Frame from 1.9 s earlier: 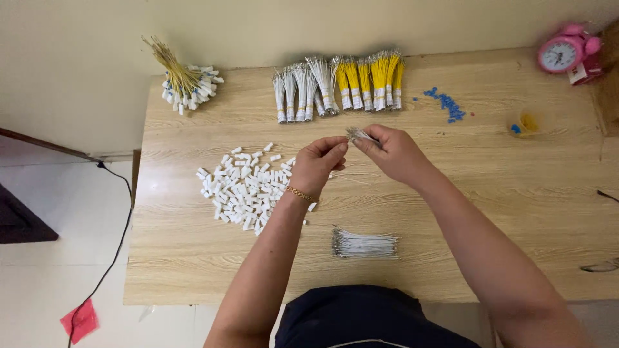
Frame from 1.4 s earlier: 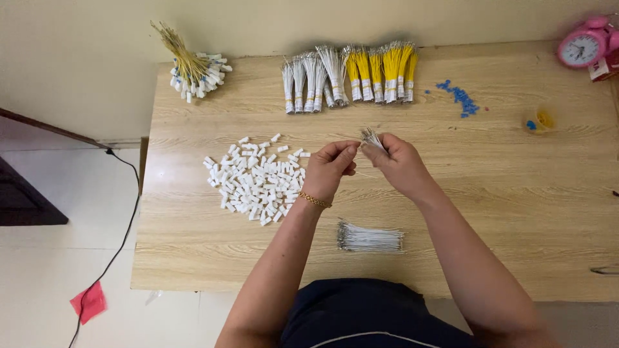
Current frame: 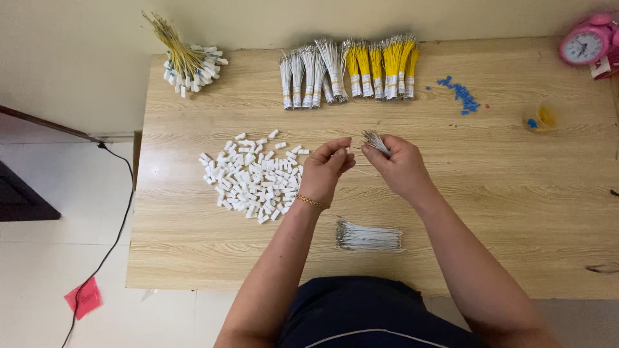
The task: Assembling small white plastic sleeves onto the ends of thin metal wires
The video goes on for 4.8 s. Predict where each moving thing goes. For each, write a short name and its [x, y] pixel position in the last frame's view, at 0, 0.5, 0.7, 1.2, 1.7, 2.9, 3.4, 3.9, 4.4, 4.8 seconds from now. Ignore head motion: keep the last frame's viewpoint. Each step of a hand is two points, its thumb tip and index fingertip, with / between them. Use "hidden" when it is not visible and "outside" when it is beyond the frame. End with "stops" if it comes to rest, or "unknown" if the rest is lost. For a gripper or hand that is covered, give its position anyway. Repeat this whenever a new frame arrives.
bundle of thin white wires: [377, 144] [376, 144] [375, 144] [373, 143] [366, 144] [368, 143] [368, 145] [369, 145] [361, 149] [422, 127]
left hand: [344, 151]/[348, 141] [348, 154]/[347, 143] [348, 153]/[349, 143] [346, 152]/[348, 143] [350, 154]/[351, 146] [342, 147]/[345, 142] [343, 148]/[346, 143] [345, 149]/[347, 144] [346, 151]/[347, 148] [349, 162]/[349, 156]
right hand: [367, 149]/[369, 152] [371, 149]/[372, 158] [368, 151]/[372, 160] [369, 151]/[369, 156] [366, 151]/[370, 155] [365, 150]/[368, 152] [365, 151]/[371, 149] [364, 152]/[372, 150] [360, 155]/[362, 152] [413, 128]/[411, 134]

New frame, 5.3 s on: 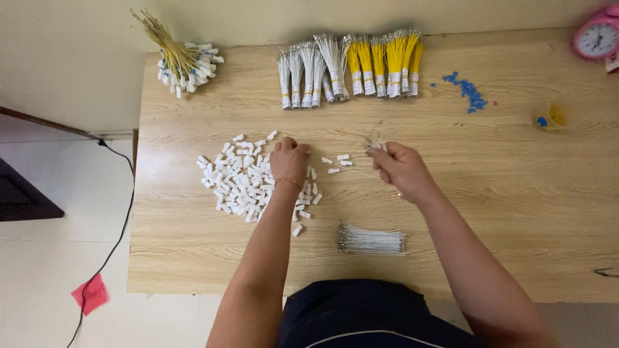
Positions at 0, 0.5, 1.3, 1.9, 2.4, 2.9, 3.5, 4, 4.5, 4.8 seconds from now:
bundle of thin white wires: [376, 147] [368, 149] [376, 149] [375, 151] [370, 155] [366, 149] [395, 124] [374, 140] [368, 148] [366, 150]
left hand: [308, 154]/[307, 148] [351, 157]/[350, 149] [350, 158]/[351, 154] [346, 156]/[347, 150] [342, 154]/[346, 152] [342, 154]/[345, 151] [343, 159]/[343, 155] [300, 148]/[297, 146] [353, 151]/[351, 144] [348, 154]/[349, 154]
right hand: [375, 149]/[377, 161] [366, 158]/[367, 162] [361, 156]/[368, 157] [365, 158]/[370, 156] [362, 161]/[364, 158] [363, 159]/[368, 156] [392, 129]/[388, 133] [372, 147]/[374, 154] [365, 155]/[368, 160] [365, 156]/[366, 164]

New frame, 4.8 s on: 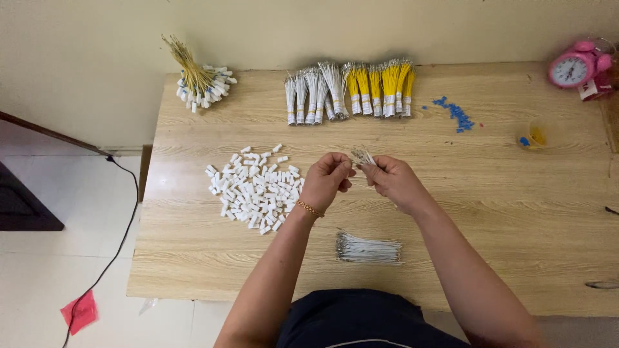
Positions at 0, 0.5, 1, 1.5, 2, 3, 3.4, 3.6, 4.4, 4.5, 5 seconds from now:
bundle of thin white wires: [365, 159] [373, 159] [370, 158] [376, 157] [372, 160] [368, 161] [372, 156] [367, 158] [412, 137] [410, 139] [392, 151]
left hand: [349, 163]/[349, 163] [354, 162]/[353, 164] [352, 164]/[353, 166] [346, 168]/[347, 155] [344, 165]/[348, 158] [343, 162]/[348, 158] [343, 161]/[348, 155] [346, 162]/[350, 158] [339, 172]/[339, 167] [329, 170]/[328, 165] [306, 167]/[300, 162]
right hand: [364, 164]/[364, 172] [367, 171]/[367, 166] [360, 164]/[364, 166] [368, 164]/[370, 162] [363, 164]/[366, 161] [362, 166]/[363, 163] [367, 164]/[370, 161] [366, 164]/[368, 162] [409, 141]/[404, 142] [406, 144]/[401, 144] [386, 157]/[382, 155]

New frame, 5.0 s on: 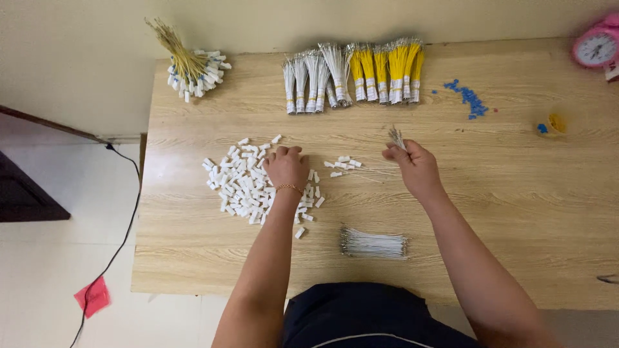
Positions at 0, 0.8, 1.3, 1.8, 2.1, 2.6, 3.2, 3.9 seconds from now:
bundle of thin white wires: [398, 140] [378, 151] [384, 151] [378, 154] [376, 157] [373, 160] [368, 160] [417, 130]
small white plastic sleeve: hidden hidden [353, 159] [351, 163] [353, 162] [354, 164] [353, 165] [336, 143]
left hand: [306, 156]/[300, 151] [358, 157]/[358, 153] [355, 160]/[350, 147] [357, 165]/[352, 151] [358, 166]/[352, 149] [361, 169]/[355, 154] [359, 170]/[352, 156] [308, 152]/[304, 142]
right hand: [392, 147]/[387, 145] [368, 159]/[370, 159] [372, 158]/[376, 161] [369, 162]/[373, 158] [368, 164]/[370, 160] [366, 168]/[367, 162] [364, 170]/[367, 164] [413, 134]/[406, 140]

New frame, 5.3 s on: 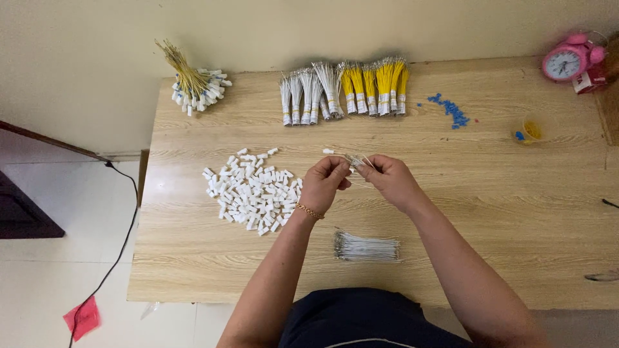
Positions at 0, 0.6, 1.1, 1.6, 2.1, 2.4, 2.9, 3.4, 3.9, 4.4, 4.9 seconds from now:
bundle of thin white wires: [362, 161] [369, 159] [369, 161] [366, 161] [361, 159] [375, 148] [381, 147] [366, 158] [366, 161] stops
left hand: [346, 164]/[347, 163] [341, 168]/[344, 154] [342, 168]/[344, 158] [343, 166]/[345, 158] [346, 166]/[347, 161] [334, 166]/[331, 159] [276, 157]/[275, 157] [349, 162]/[350, 159] [349, 165]/[351, 163] [341, 170]/[343, 155] [340, 169]/[344, 159]
right hand: [360, 168]/[360, 171] [361, 164]/[363, 165] [361, 170]/[363, 168] [358, 167]/[360, 165] [360, 167]/[362, 166] [374, 154]/[369, 155] [384, 153]/[380, 159] [365, 162]/[366, 168] [359, 170]/[363, 169] [361, 168]/[364, 167] [362, 169]/[366, 164]

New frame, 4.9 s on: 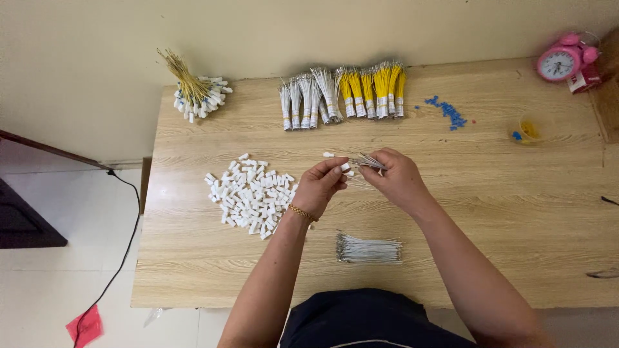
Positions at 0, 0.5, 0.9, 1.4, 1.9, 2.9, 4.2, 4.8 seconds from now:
bundle of thin white wires: [369, 162] [363, 166] [363, 162] [401, 139] [375, 160] [369, 167] [363, 166] [358, 170]
left hand: [340, 170]/[344, 161] [341, 167]/[347, 161] [343, 168]/[348, 162] [338, 170]/[341, 164] [321, 196]/[314, 192] [344, 180]/[343, 173] [338, 176]/[336, 166] [336, 174]/[338, 167]
right hand: [362, 169]/[365, 165] [359, 172]/[360, 167] [360, 170]/[362, 168] [395, 144]/[391, 148] [371, 163]/[375, 173] [356, 174]/[363, 182] [356, 175]/[360, 179] [353, 177]/[358, 178]

